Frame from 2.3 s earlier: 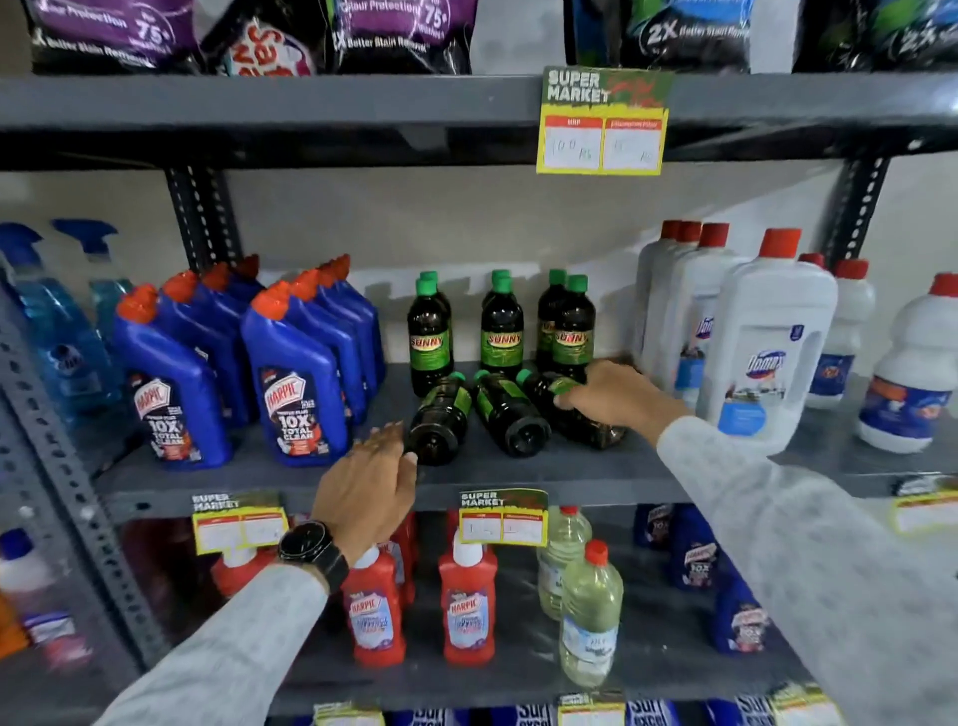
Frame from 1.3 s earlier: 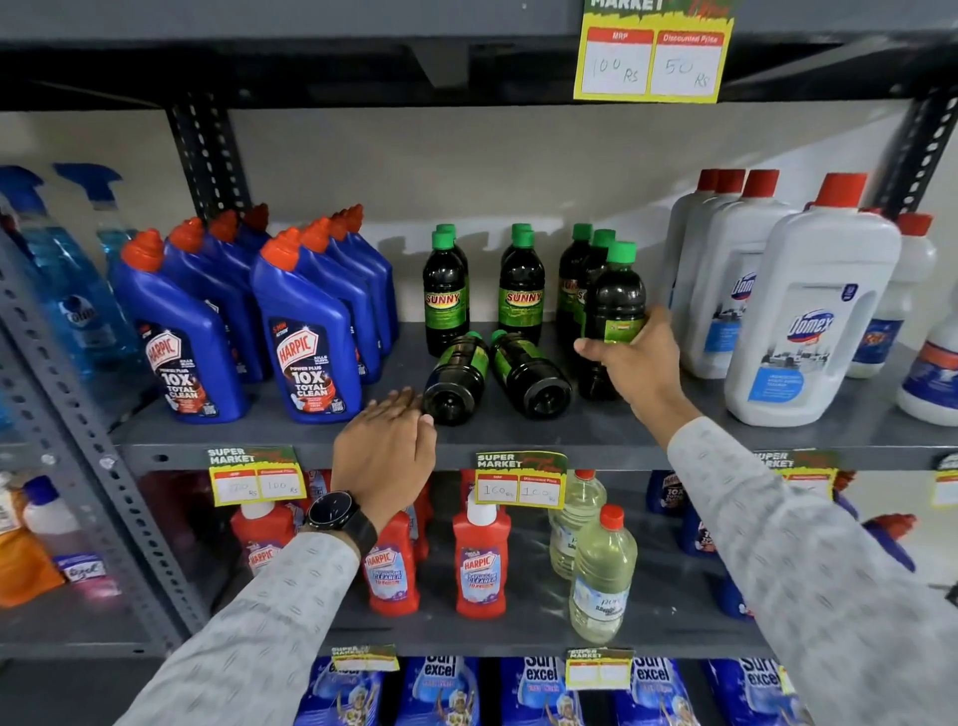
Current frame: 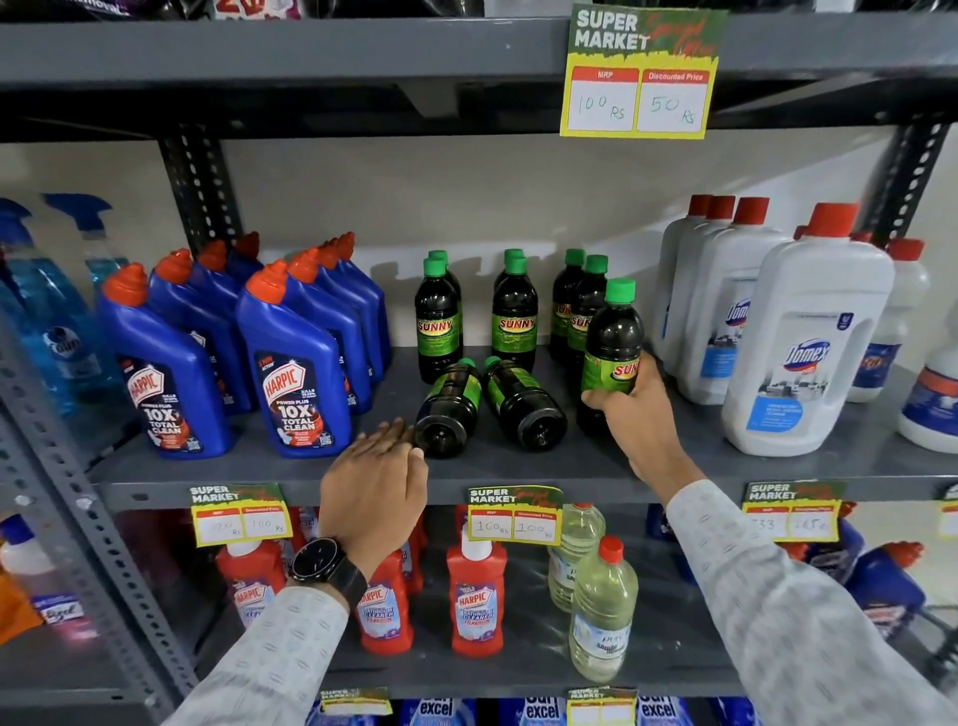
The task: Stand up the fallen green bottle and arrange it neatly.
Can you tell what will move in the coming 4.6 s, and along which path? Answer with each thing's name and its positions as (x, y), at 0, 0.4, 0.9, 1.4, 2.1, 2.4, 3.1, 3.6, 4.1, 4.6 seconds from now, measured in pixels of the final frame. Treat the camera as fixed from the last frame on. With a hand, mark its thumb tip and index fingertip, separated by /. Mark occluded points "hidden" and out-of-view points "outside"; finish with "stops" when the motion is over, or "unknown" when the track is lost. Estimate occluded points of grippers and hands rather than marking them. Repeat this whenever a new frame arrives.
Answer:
dark Sunny bottle with green cap: (522, 403) (522, 403) (522, 403) (522, 403) (524, 363) (539, 355) (540, 365) stops
right hand: (581, 399)/(612, 357) (589, 401)/(630, 348) (589, 396)/(640, 353) (595, 366)/(603, 336) (497, 364)/(519, 379) (507, 382)/(551, 361) (509, 405)/(551, 355) (511, 405)/(548, 359) (520, 412)/(553, 353) (518, 398)/(575, 350)

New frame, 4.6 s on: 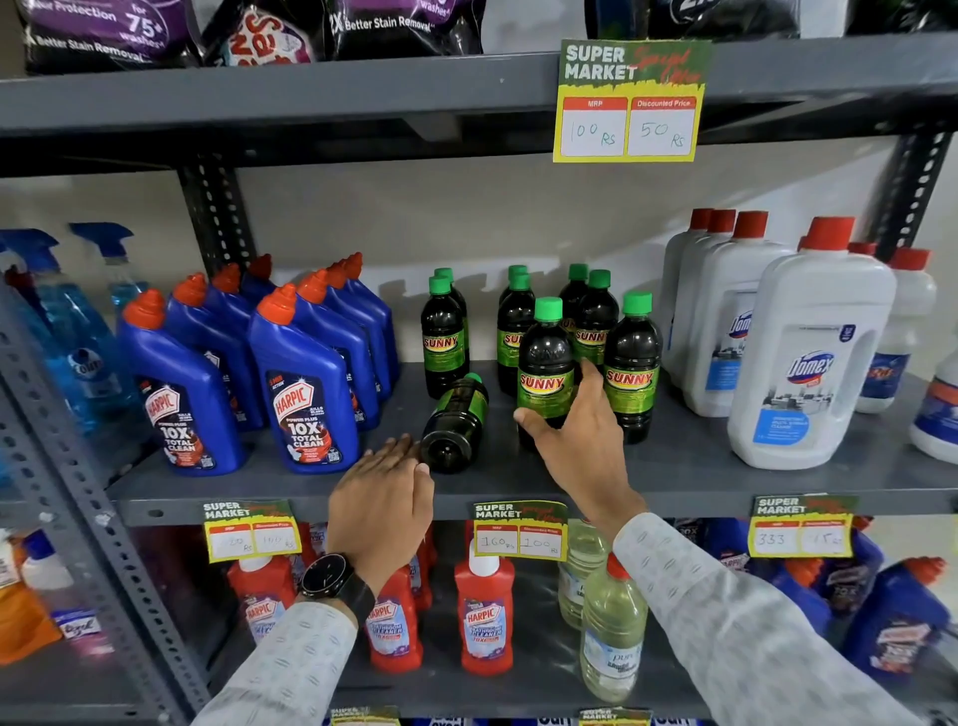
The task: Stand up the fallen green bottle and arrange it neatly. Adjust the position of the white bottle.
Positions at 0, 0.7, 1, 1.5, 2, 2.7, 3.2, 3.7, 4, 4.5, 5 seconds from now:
dark Sunny bottle with green cap: (455, 422) (455, 425) (435, 341) (452, 382) (458, 383) (456, 381) (454, 381) (451, 381) (452, 382) (433, 395) (436, 394)
left hand: (419, 467)/(416, 456) (418, 470)/(416, 455) (416, 468)/(413, 446) (418, 469)/(415, 451) (418, 468)/(415, 452) (418, 469)/(416, 455) (418, 466)/(416, 449) (422, 436)/(402, 400) (471, 441)/(439, 383) (452, 457)/(434, 400) (456, 458)/(420, 381)
right hand: (522, 413)/(578, 365) (421, 420)/(450, 409) (404, 354)/(457, 310) (422, 414)/(466, 352) (428, 434)/(472, 368) (428, 436)/(472, 373) (436, 434)/(470, 377) (541, 414)/(553, 382) (521, 428)/(569, 379) (533, 451)/(565, 395) (525, 454)/(564, 388)

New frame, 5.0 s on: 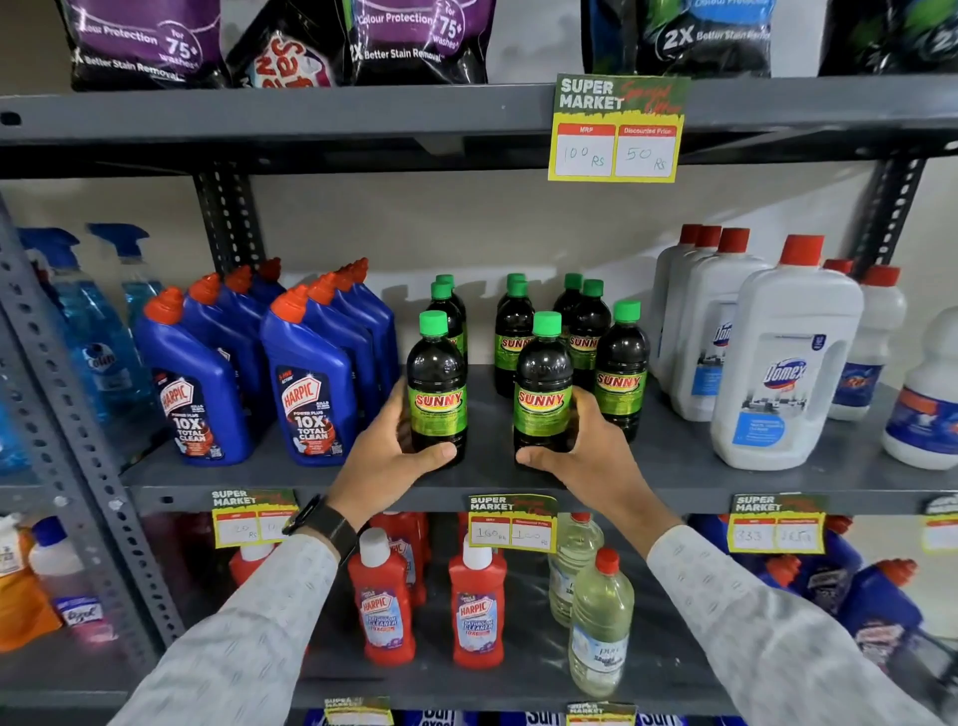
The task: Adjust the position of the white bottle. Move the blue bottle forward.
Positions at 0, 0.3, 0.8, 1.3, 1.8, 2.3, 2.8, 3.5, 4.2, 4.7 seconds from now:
dark Sunny bottle with green cap: (620, 373) (620, 372) (640, 387) (643, 393) stops
large white Domex bottle: (784, 359) (784, 359) (784, 359) (784, 359) (784, 359) (753, 360) (742, 363) (758, 345) stops
left hand: (453, 452)/(420, 380) (527, 444)/(506, 397) (559, 448)/(525, 390) (560, 445)/(523, 389) (693, 453)/(694, 417) (761, 436)/(734, 408) (760, 441)/(726, 398) (593, 440)/(595, 401) (231, 443)/(125, 394) (246, 435)/(126, 385)
right hand: (518, 450)/(556, 389) (605, 416)/(652, 372) (617, 435)/(638, 388) (624, 446)/(648, 390) (794, 413)/(849, 379) (793, 433)/(806, 389) (910, 428)/outside (723, 398)/(743, 356) (302, 456)/(351, 399) (294, 449)/(347, 392)

